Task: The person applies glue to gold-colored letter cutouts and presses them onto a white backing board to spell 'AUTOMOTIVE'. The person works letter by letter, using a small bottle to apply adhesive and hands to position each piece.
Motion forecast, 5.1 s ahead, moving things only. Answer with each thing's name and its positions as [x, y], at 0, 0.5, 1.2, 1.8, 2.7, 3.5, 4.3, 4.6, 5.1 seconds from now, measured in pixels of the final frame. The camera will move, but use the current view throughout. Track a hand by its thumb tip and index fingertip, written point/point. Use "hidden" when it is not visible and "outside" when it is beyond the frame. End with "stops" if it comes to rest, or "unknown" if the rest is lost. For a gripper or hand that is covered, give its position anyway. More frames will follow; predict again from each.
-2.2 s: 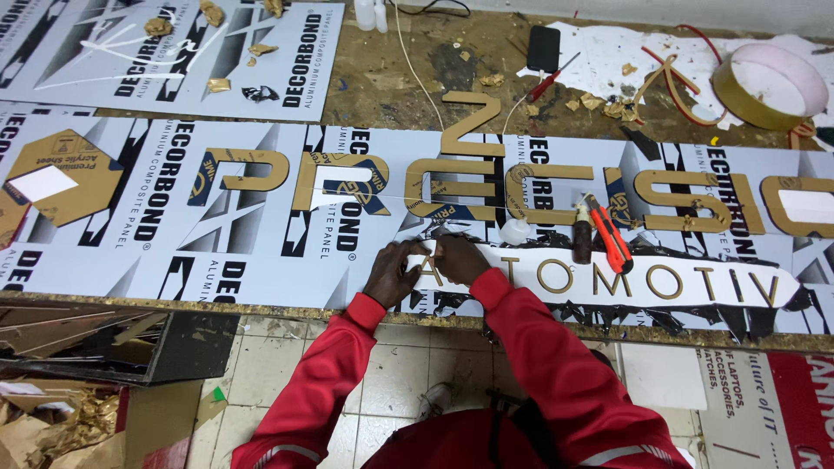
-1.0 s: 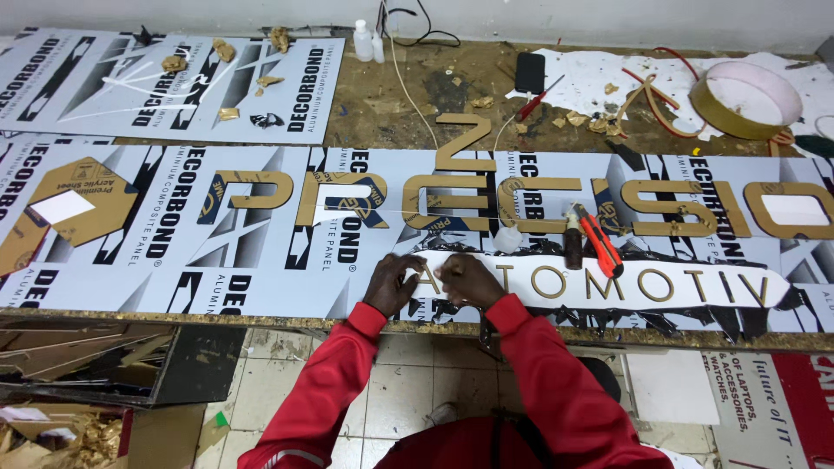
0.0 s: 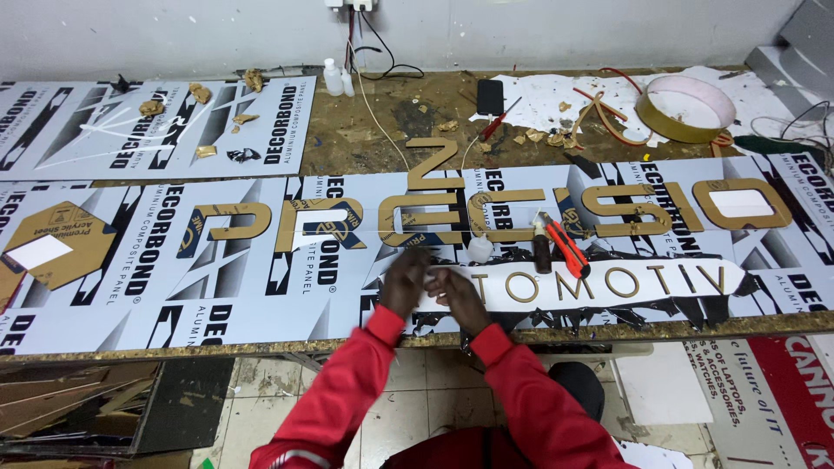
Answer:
left hand: [424, 263]/[427, 261] [398, 289]/[403, 276] [399, 296]/[404, 273] [397, 299]/[400, 268] [392, 295]/[393, 276] [397, 278]/[398, 265] stops
right hand: [441, 270]/[428, 274] [423, 307]/[417, 307] [417, 308]/[410, 300] [413, 294]/[411, 293] [410, 290]/[410, 288] stops

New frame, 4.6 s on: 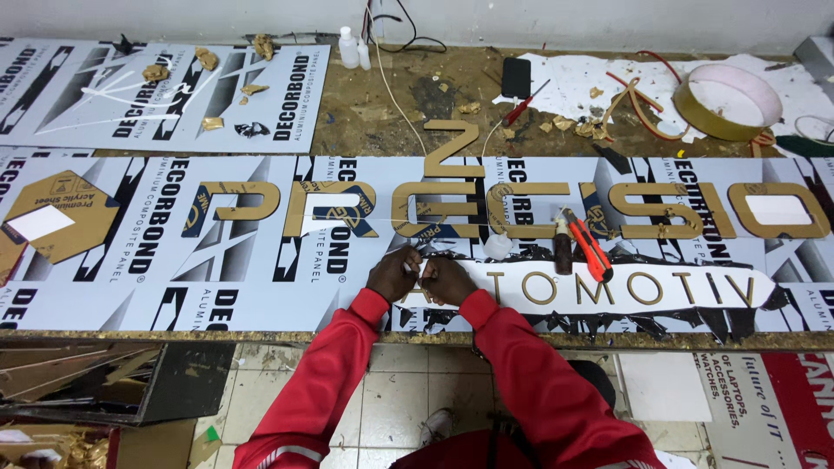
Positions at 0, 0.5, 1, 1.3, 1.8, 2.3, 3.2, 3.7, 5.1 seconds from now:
left hand: [416, 275]/[419, 262] [415, 272]/[418, 261] [417, 265]/[423, 259] [416, 279]/[420, 265] [417, 289]/[425, 264] [420, 286]/[426, 260] [455, 302]/[456, 267] [495, 315]/[505, 287] [562, 300]/[558, 275]
right hand: [421, 285]/[423, 285] [421, 283]/[423, 282] [421, 279]/[424, 279] [430, 290]/[429, 292] [428, 292]/[429, 293] [436, 290]/[435, 289] [503, 293]/[501, 276] [530, 298]/[535, 276] [657, 270]/[659, 273]

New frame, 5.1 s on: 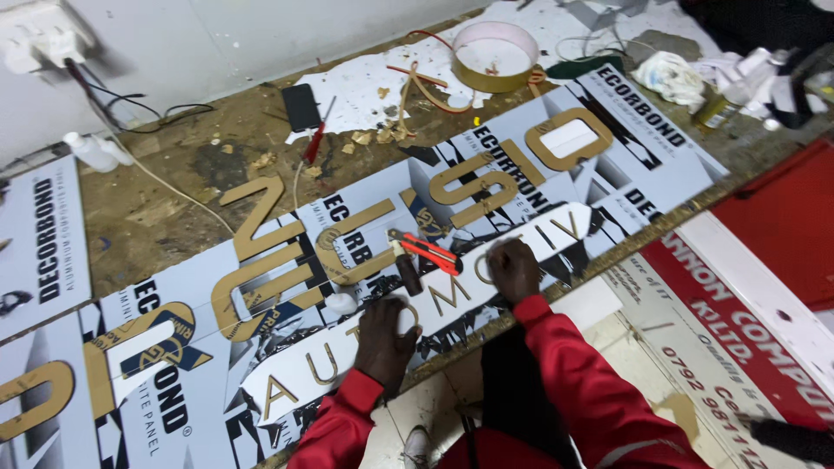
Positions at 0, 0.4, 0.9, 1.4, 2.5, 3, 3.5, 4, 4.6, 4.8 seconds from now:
small gold letter V: [566, 225] [566, 225] [566, 225] hidden [574, 227] [585, 229] [572, 225] [563, 232] [577, 220] [566, 224]
left hand: [419, 330]/[406, 306] [525, 286]/[518, 273] [545, 277]/[530, 243] [553, 263]/[535, 233] [600, 250]/[580, 220] [592, 242]/[575, 217] [593, 243]/[580, 215] [577, 245]/[569, 221] [571, 226]/[574, 221] [562, 228]/[564, 220]
right hand: [489, 254]/[493, 255] [509, 271]/[500, 263] [537, 260]/[535, 235] [559, 221]/[554, 217] [595, 211]/[589, 203] [605, 212]/[601, 205] [593, 205]/[584, 200] [589, 213]/[582, 210] [607, 205]/[608, 184] [581, 224]/[572, 216]

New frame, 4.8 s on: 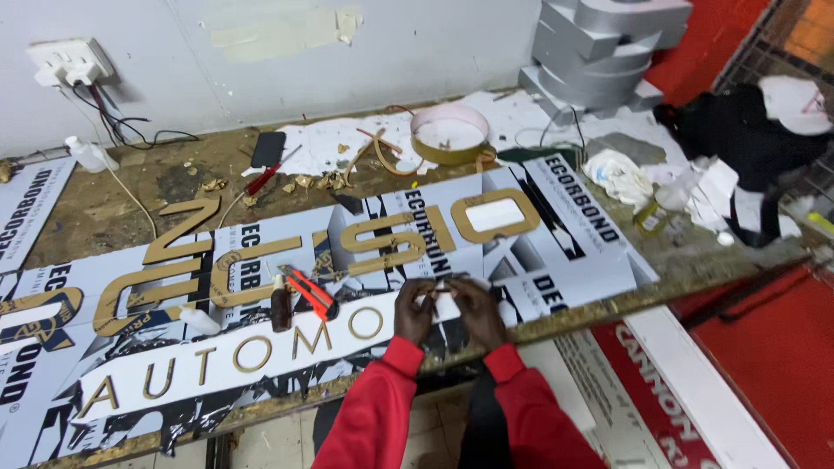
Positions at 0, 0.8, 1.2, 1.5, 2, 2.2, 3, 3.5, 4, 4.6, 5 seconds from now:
small gold letter V: [440, 289] [421, 286] [341, 278] [288, 279] [332, 291] [359, 288] stops
orange utility knife: [309, 293] [309, 293] [309, 293] [324, 290] [398, 277] [406, 294] [399, 313] stops
left hand: [434, 291]/[433, 283] [416, 281]/[422, 271] [331, 271]/[345, 263] [281, 274]/[296, 265] [337, 285]/[341, 274] [367, 283]/[365, 272] [366, 286]/[358, 267] stops
right hand: [453, 292]/[446, 281] [425, 297]/[425, 281] [374, 288]/[372, 276] [309, 297]/[311, 287] [377, 282]/[383, 265] [388, 288]/[392, 274] [383, 303]/[384, 279] stops

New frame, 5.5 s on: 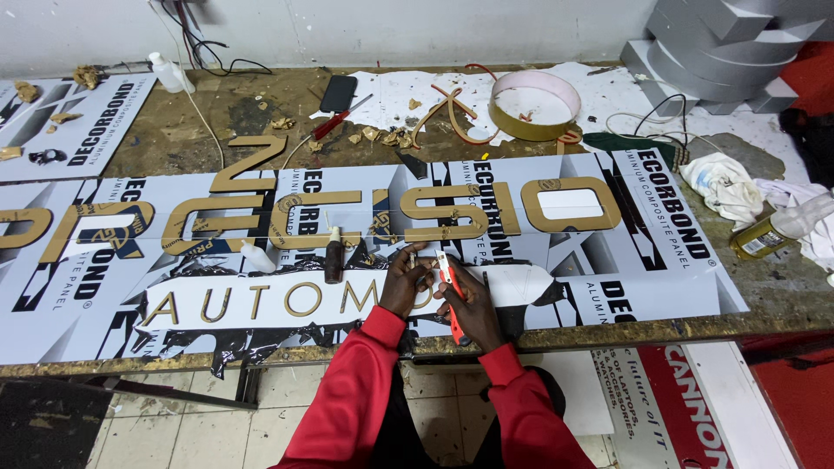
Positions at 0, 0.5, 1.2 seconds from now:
right hand: [440, 286]/[447, 256] [438, 284]/[444, 258] [452, 268]/[459, 249]

